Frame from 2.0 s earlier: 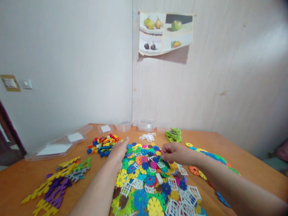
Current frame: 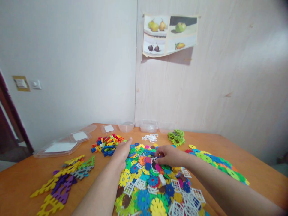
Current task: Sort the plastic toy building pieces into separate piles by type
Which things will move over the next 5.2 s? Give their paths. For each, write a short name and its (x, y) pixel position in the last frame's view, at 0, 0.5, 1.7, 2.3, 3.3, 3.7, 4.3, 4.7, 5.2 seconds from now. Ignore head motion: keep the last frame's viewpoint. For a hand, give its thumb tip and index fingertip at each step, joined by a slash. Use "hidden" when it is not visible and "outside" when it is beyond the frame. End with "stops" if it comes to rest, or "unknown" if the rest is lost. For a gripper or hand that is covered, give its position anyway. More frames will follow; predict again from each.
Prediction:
white lattice square piece: (154, 161) (159, 152) hidden hidden hidden hidden hidden hidden hidden
white lattice square piece: (148, 160) (148, 160) (155, 159) (158, 138) hidden hidden hidden hidden hidden
green flower disc: hidden hidden hidden hidden hidden (186, 176) (197, 157) (206, 158) hidden
left hand: (135, 138)/(132, 144) (135, 138)/(134, 145) (134, 138)/(134, 145) (134, 137)/(134, 144) (136, 153)/(137, 154) (148, 147)/(148, 150) (151, 145)/(148, 144) (137, 153)/(134, 155) (137, 152)/(136, 156)
right hand: (157, 163)/(158, 160) (160, 151)/(160, 152) (159, 157)/(160, 157) (162, 142)/(162, 141) (187, 182)/(184, 188) (187, 178)/(183, 183) (200, 157)/(195, 157) (209, 159)/(207, 157) (199, 162)/(195, 160)

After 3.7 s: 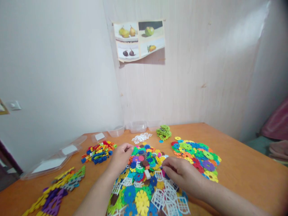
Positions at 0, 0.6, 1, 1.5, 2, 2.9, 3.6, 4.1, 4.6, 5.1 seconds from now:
green flower disc: (166, 166) (177, 148) (189, 147) hidden hidden hidden hidden hidden hidden hidden
orange flower disc: (130, 161) (130, 161) (130, 161) (130, 161) (130, 161) (130, 161) (132, 158) (146, 155) (161, 168) (184, 148)
left hand: (133, 148)/(134, 151) (133, 146)/(133, 145) (125, 155)/(124, 158) (126, 154)/(125, 158) (138, 150)/(140, 150) (126, 150)/(125, 151) (129, 158)/(128, 159) (142, 154)/(141, 153) (156, 163)/(155, 162) (135, 149)/(133, 150)
right hand: (166, 169)/(164, 173) (178, 148)/(176, 148) (190, 147)/(189, 145) (179, 152)/(177, 151) (168, 164)/(164, 161) (190, 142)/(190, 141) (184, 150)/(185, 151) (167, 163)/(162, 154) (161, 177)/(157, 167) (184, 149)/(186, 147)

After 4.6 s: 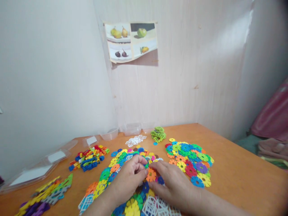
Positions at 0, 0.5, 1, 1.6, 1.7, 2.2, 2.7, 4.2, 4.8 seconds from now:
orange flower disc: (151, 175) (177, 151) (183, 148) stops
purple flower disc: (132, 164) (132, 164) (132, 164) (130, 159) (129, 158) (149, 171) (165, 153) hidden hidden
left hand: (148, 169)/(148, 167) (126, 153)/(125, 154) (132, 165)/(133, 160) (129, 157)/(129, 160) (128, 154)/(128, 158) (146, 165)/(146, 162) (141, 159)/(141, 156) (128, 164)/(129, 163) (124, 166)/(126, 164)
right hand: (153, 183)/(149, 173) (178, 151)/(180, 149) (180, 150)/(179, 145) (181, 149)/(181, 146) (179, 148)/(178, 144) (152, 184)/(147, 165) (166, 158)/(165, 152) (171, 156)/(168, 151) (170, 160)/(166, 152)

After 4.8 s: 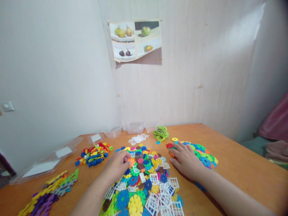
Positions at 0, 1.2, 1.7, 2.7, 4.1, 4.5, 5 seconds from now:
light orange flower disc: (131, 161) (131, 162) (131, 155) (153, 170) hidden (188, 147) (188, 147)
orange flower disc: hidden hidden (130, 161) hidden (131, 159) (145, 162) (165, 154)
left hand: (127, 163)/(129, 161) (130, 163)/(129, 162) (130, 152)/(129, 155) (149, 162)/(145, 162) (131, 160)/(130, 159) (143, 158)/(142, 155) (145, 158)/(144, 156)
right hand: (172, 159)/(169, 151) (170, 161)/(167, 153) (168, 162)/(164, 153) (162, 166)/(155, 164) (175, 148)/(173, 150) (159, 168)/(156, 153) (166, 159)/(165, 152)

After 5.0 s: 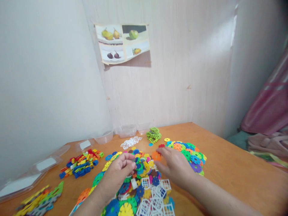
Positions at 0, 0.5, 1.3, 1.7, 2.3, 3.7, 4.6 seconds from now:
orange flower disc: (157, 157) (178, 146) (178, 147) (178, 147) hidden hidden hidden
blue flower disc: hidden (119, 167) (128, 162) (146, 179) (177, 145) hidden (178, 147)
orange flower disc: hidden hidden hidden (108, 173) hidden (115, 162) (154, 162)
left hand: (135, 163)/(135, 160) (118, 159)/(116, 160) (127, 160)/(126, 160) (145, 176)/(143, 169) (119, 153)/(118, 155) (115, 159)/(115, 163) (138, 166)/(138, 161)
right hand: (158, 161)/(157, 154) (177, 145)/(178, 142) (158, 160)/(155, 152) (147, 188)/(145, 180) (175, 146)/(177, 142) (164, 154)/(162, 149) (157, 167)/(156, 160)

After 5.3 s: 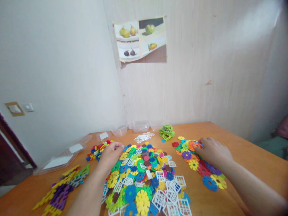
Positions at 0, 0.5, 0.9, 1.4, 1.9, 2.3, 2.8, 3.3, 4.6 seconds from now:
small building brick: hidden hidden (134, 156) (120, 148) (105, 150) (107, 149) hidden hidden hidden
left hand: (125, 146)/(124, 148) (125, 161)/(127, 159) (133, 159)/(134, 160) (124, 150)/(124, 151) (109, 151)/(109, 154) (108, 151)/(108, 151) (133, 154)/(135, 154) (138, 156)/(140, 155) (111, 156)/(113, 159)
right hand: (197, 146)/(199, 144) (183, 149)/(183, 149) (181, 152)/(180, 151) (180, 152)/(180, 154) (181, 152)/(179, 152) (180, 152)/(179, 152) (179, 153)/(179, 156) (178, 155)/(177, 157) (178, 155)/(177, 158)

